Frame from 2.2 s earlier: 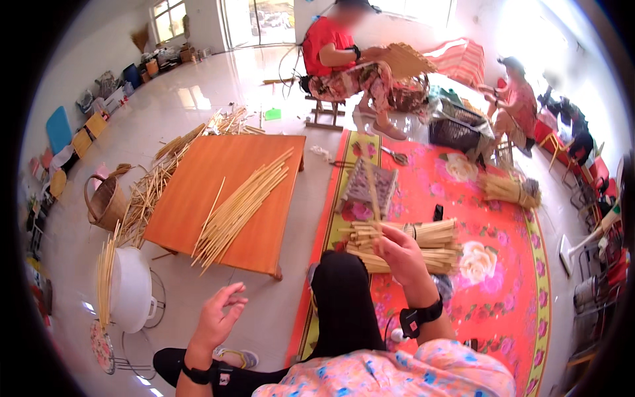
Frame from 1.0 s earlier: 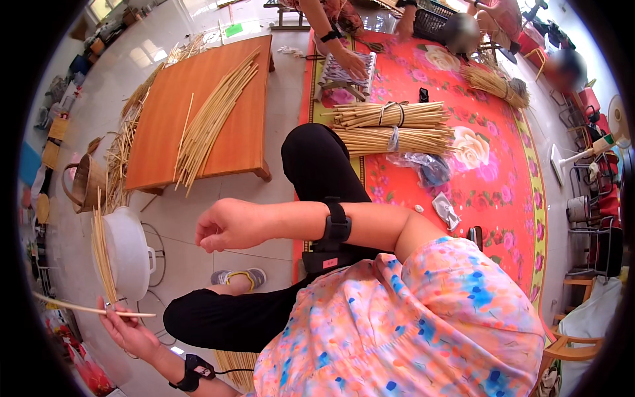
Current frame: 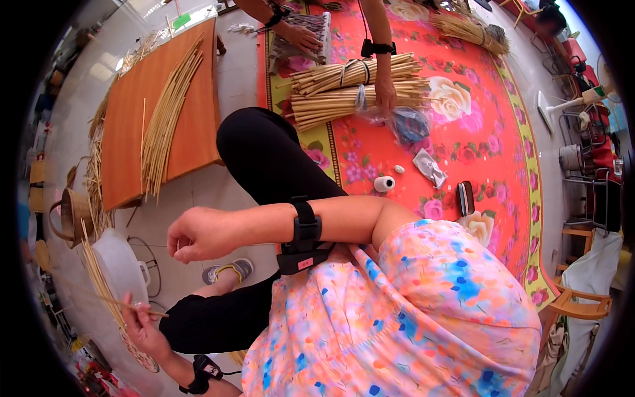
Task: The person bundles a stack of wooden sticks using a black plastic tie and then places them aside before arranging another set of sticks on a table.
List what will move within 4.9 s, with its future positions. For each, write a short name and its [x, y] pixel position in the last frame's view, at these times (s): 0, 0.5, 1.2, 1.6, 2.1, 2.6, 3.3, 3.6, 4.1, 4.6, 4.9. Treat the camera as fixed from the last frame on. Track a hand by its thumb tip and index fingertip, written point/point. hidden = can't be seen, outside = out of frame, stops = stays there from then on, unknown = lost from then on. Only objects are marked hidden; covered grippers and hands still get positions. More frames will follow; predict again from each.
single long reed stick: [111, 302] [91, 251] [94, 334] [131, 336] [112, 326] [117, 326] [120, 321] [132, 324] [134, 312] [135, 316] [137, 319]
blue round tape reel: [412, 127] [412, 127] [412, 127] [412, 127] [412, 127] [412, 127] [398, 102] [412, 77] [468, 102] [461, 67] [447, 51]
left hand: [138, 307]/[128, 292] [160, 288]/[152, 271] [133, 350]/[125, 346] [163, 347]/[158, 342] [148, 337]/[144, 332] [149, 350]/[148, 349] [168, 359]/[167, 358] [177, 356]/[176, 354] [183, 351]/[183, 350] [188, 353]/[186, 353] [192, 356]/[188, 356]
right hand: [182, 255]/[181, 255] [195, 242]/[193, 242] [190, 225]/[189, 225] [159, 246]/[160, 241] [304, 73]/[302, 71] [376, 119]/[391, 119] [378, 113]/[381, 118] [399, 93]/[398, 96] [454, 105]/[455, 112] [453, 69]/[444, 79] [447, 49]/[430, 62]

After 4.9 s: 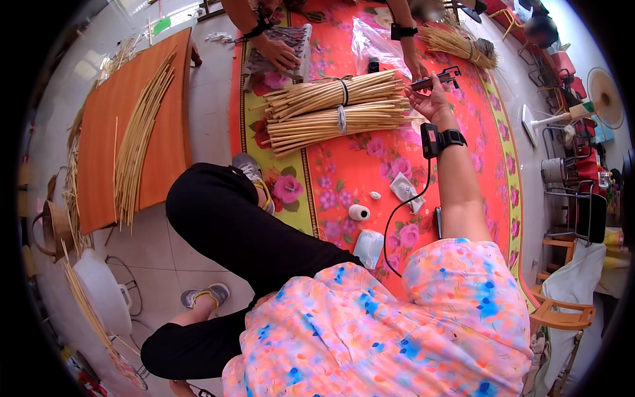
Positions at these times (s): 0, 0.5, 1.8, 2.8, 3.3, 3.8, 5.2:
single long reed stick: [123, 342] [124, 342] [122, 337] [126, 334] [135, 366] hidden [132, 239]
blue round tape reel: [434, 80] [423, 91] hidden hidden hidden hidden hidden
white cylindrical thread spool: [359, 212] [359, 212] [359, 212] [337, 144] [338, 157] [348, 189] [337, 14]
left hand: [178, 376]/[174, 376] [183, 378]/[182, 380] [177, 376]/[176, 376] [182, 372]/[181, 373] [166, 379]/[163, 379] [80, 306]/[72, 291] [140, 273]/[138, 265]
right hand: [433, 71]/[414, 83] [437, 77]/[425, 87] [380, 198]/[380, 189] [331, 151]/[337, 139] [341, 149]/[339, 154] [360, 173]/[346, 182] [336, 6]/[343, 13]

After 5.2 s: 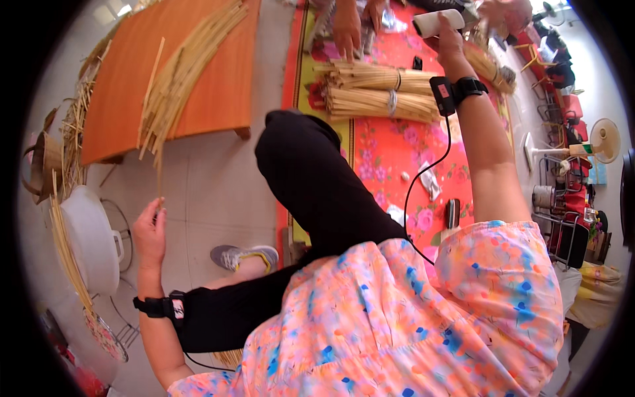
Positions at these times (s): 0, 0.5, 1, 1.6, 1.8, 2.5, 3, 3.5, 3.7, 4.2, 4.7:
single long reed stick: [160, 169] [137, 183] [142, 209] [123, 209] [124, 192] [101, 175] [107, 167] [99, 155] [91, 160] [55, 293] [81, 265]
white cylindrical thread spool: [438, 23] hidden hidden hidden hidden [373, 150] [373, 150] hidden hidden hidden hidden
white ball of twine: hidden [314, 202] [314, 202] [314, 202] [313, 203] [373, 66] [402, 17] hidden hidden hidden hidden
left hand: [161, 213]/[159, 202] [148, 221]/[146, 209] [155, 233]/[154, 223] [139, 228]/[137, 218] [141, 225]/[138, 214] [127, 223]/[123, 210] [129, 220]/[124, 209] [131, 213]/[129, 201] [121, 213]/[118, 203] [93, 334]/[88, 330] [99, 300]/[99, 299]
right hand: [435, 15]/[432, 21] [383, 151]/[390, 150] [356, 185]/[361, 182] [336, 196]/[340, 194] [337, 190]/[340, 189] [386, 65]/[377, 69] [407, 12]/[402, 19] [386, 15]/[379, 15] outside/[347, 0] [172, 64]/[158, 77] [175, 160]/[176, 164]

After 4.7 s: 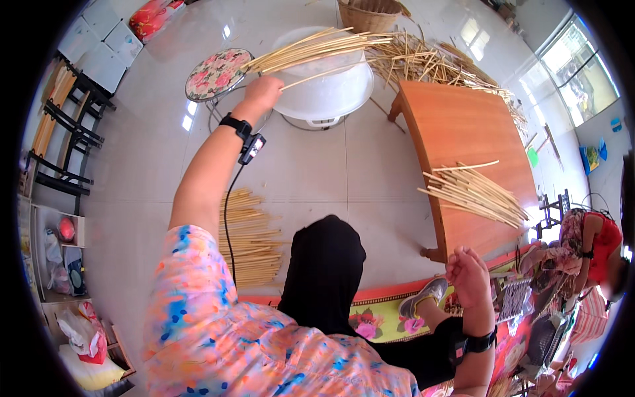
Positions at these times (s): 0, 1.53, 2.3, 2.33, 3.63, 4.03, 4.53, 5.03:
low orange wooden table: [468, 164] [468, 164] [468, 164] [468, 164] [466, 170] [459, 173] [438, 181] [434, 187]
left hand: [279, 92]/[280, 90] [249, 323]/[249, 323] [335, 164]/[345, 144] [367, 165]/[378, 143] [448, 233]/[439, 226] [426, 230]/[417, 222] [375, 232]/[373, 227] [364, 225]/[347, 210]
right hand: [462, 252]/[460, 252] [455, 219]/[450, 217] [525, 255]/[521, 251] [528, 255]/[523, 251] [466, 242]/[461, 240] [450, 240]/[447, 241] [406, 248]/[405, 251] [392, 253]/[390, 254]

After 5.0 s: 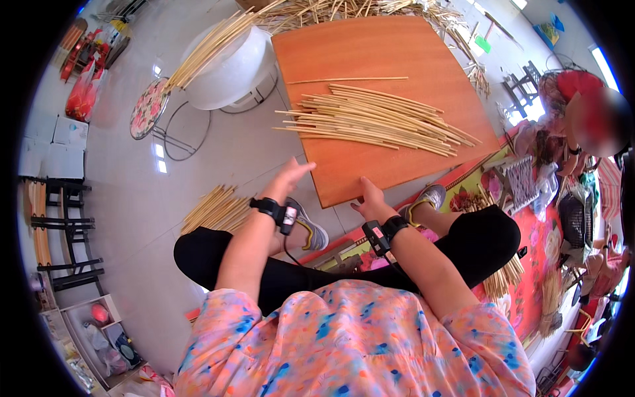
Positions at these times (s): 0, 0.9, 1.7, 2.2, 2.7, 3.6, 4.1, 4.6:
loose pile of reed sticks: [375, 119] [374, 120] [373, 122] [373, 116] [370, 116] [367, 106] stops
left hand: [317, 163]/[300, 159] [332, 132]/[329, 102] [372, 121]/[363, 93] [372, 109]/[362, 83] [367, 123]/[360, 96] [269, 119]/[268, 126] [315, 131]/[294, 130] [324, 132]/[304, 125]
right hand: [360, 178]/[361, 181] [459, 115]/[457, 111] [391, 114]/[397, 98] [389, 104]/[395, 88] [383, 121]/[391, 102] [406, 134]/[420, 122] [408, 148]/[423, 137] [411, 148]/[427, 138]

